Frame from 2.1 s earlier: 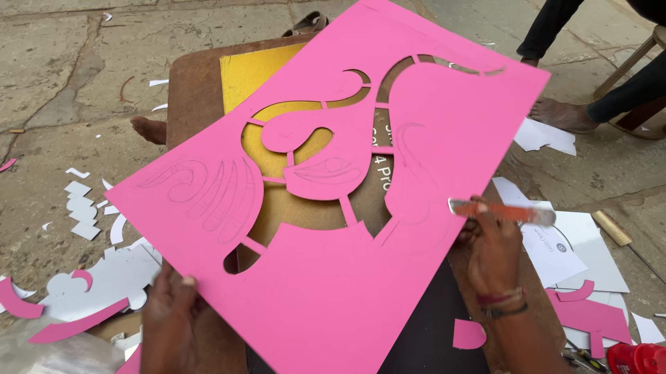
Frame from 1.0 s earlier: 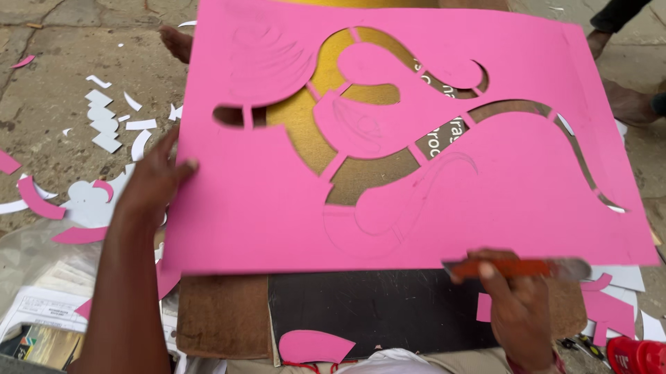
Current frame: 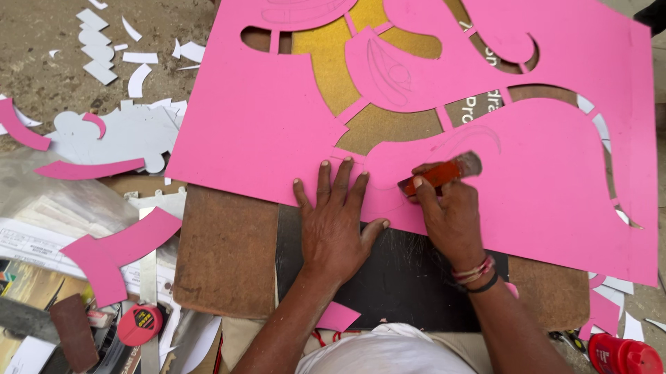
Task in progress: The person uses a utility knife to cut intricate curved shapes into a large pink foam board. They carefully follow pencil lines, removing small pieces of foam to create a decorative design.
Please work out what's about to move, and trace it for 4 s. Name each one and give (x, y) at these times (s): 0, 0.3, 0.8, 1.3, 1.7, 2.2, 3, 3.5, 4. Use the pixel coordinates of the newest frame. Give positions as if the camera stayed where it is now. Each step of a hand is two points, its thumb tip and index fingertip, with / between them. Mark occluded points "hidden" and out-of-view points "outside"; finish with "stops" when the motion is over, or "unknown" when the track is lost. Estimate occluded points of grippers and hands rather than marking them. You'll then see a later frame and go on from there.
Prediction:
large pink foam board with cut-outs: (421, 98) (423, 100) (426, 97) (430, 96) (427, 96) (426, 98) (425, 95) (435, 102) (423, 103)
red-orange utility knife: (440, 175) (426, 168) (432, 184) (462, 178) (446, 168) (434, 165) (454, 189) (414, 145) (403, 144)
left hand: (385, 224)/(361, 175) (385, 226)/(360, 174) (386, 226)/(361, 174) (386, 225)/(361, 173) (391, 226)/(363, 172) (389, 225)/(361, 174) (384, 223)/(350, 172) (371, 219)/(337, 175) (367, 219)/(336, 171)
right hand: (418, 177)/(413, 172) (410, 176)/(408, 186) (415, 195)/(417, 210) (436, 182)/(428, 181) (425, 175)/(419, 176) (417, 175)/(415, 188) (431, 190)/(422, 192) (393, 153)/(388, 151) (383, 153)/(382, 153)

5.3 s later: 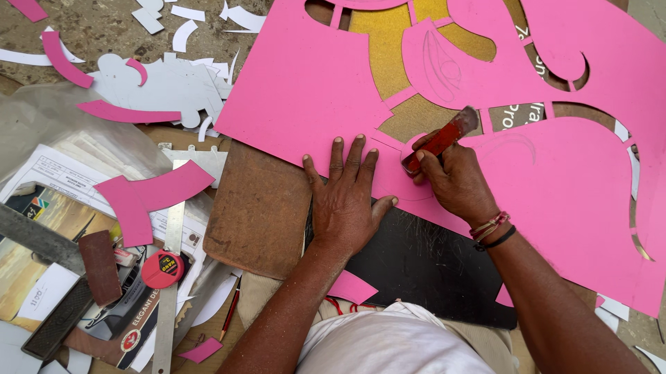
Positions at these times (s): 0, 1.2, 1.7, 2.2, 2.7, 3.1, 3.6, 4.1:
large pink foam board with cut-outs: (468, 98) (475, 101) (476, 100) (478, 99) (478, 99) (477, 98) (479, 92) (483, 88)
red-orange utility knife: (440, 140) (434, 147) (431, 151) (433, 153) (442, 158) (446, 159) (464, 133) (462, 128)
right hand: (419, 152)/(413, 155) (423, 163)/(428, 173) (426, 171)/(427, 176) (430, 175)/(424, 173) (440, 174)/(428, 170) (442, 175)/(432, 173) (441, 143)/(432, 143) (439, 132)/(430, 136)

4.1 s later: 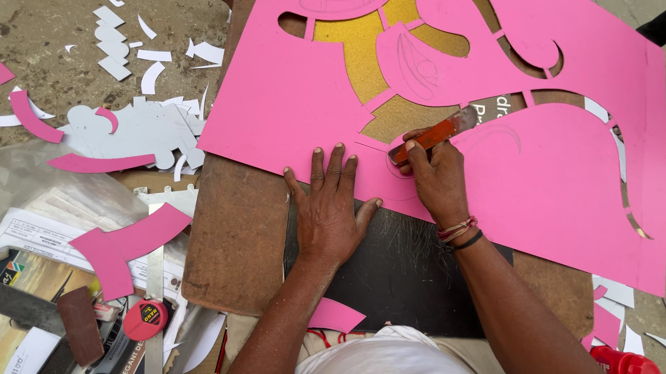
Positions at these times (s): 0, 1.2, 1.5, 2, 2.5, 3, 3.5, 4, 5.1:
red-orange utility knife: (433, 135) (415, 131) (411, 137) (405, 145) (409, 154) (414, 159) (424, 161) (452, 127) (405, 115)
left hand: (379, 203)/(349, 159) (379, 204)/(349, 153) (379, 204)/(349, 153) (380, 203)/(350, 154) (380, 203)/(351, 153) (379, 203)/(351, 154) (377, 203)/(350, 153) (381, 200)/(349, 149) (365, 186)/(336, 144)
right hand: (410, 141)/(403, 145) (398, 144)/(393, 148) (398, 152)/(396, 157) (400, 164)/(411, 173) (405, 173)/(402, 173) (415, 177)/(408, 174) (424, 177)/(413, 172) (426, 136)/(416, 133) (384, 124)/(381, 124)

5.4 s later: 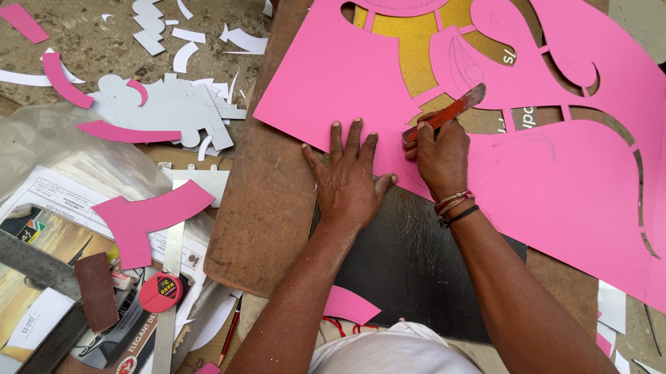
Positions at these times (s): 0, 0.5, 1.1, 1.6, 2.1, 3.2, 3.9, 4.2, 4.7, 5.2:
red-orange utility knife: (444, 115) (440, 119) (437, 128) (434, 133) (433, 139) (436, 157) (435, 167) (439, 170) (444, 171) (450, 175)
right hand: (423, 121)/(417, 125) (419, 126)/(411, 132) (418, 136)/(410, 144) (416, 143)/(411, 146) (416, 152)/(412, 158) (425, 171)/(422, 183) (430, 185)/(467, 193) (437, 187)/(469, 198) (441, 189)/(432, 186) (450, 192)/(436, 186)

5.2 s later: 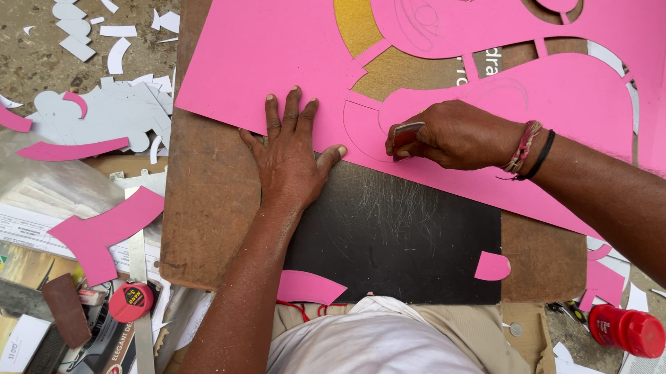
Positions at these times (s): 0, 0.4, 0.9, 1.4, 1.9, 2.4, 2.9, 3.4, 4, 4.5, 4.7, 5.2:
large pink foam board with cut-outs: (450, 46) (452, 45) (453, 44) (448, 49) (442, 38) (437, 38) (434, 38) (437, 44) (437, 47) (438, 46) (440, 39) (441, 45)
red-orange utility knife: (406, 137) (414, 141) (429, 138) (447, 129) (398, 73) (391, 73) (390, 75) (383, 78) (382, 86) (377, 97) (375, 101) (376, 114)
right hand: (407, 157)/(394, 152) (413, 159)/(402, 156) (425, 154)/(412, 152) (433, 150)/(424, 148) (377, 85)/(373, 84) (370, 86)/(370, 84) (367, 86)/(367, 87) (367, 91)/(363, 94) (365, 102)/(362, 105) (362, 115)/(365, 123) (363, 119)/(365, 123) (365, 132)/(369, 137)

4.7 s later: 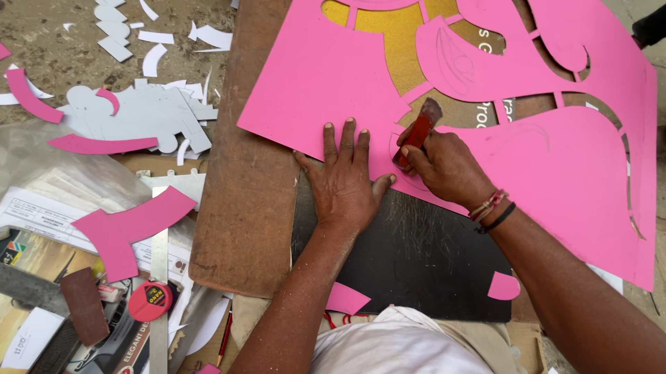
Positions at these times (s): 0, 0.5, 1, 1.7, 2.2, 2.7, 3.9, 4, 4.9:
red-orange utility knife: (417, 133) (417, 145) (415, 149) (420, 161) (423, 165) (433, 170) (463, 181) (467, 180) (514, 177)
right hand: (406, 148)/(404, 151) (406, 160)/(407, 165) (407, 169)/(416, 176) (414, 179)/(451, 191) (419, 181)/(453, 191) (434, 189)/(448, 191) (463, 190)/(443, 185) (466, 189)/(446, 183) (481, 182)/(473, 172)

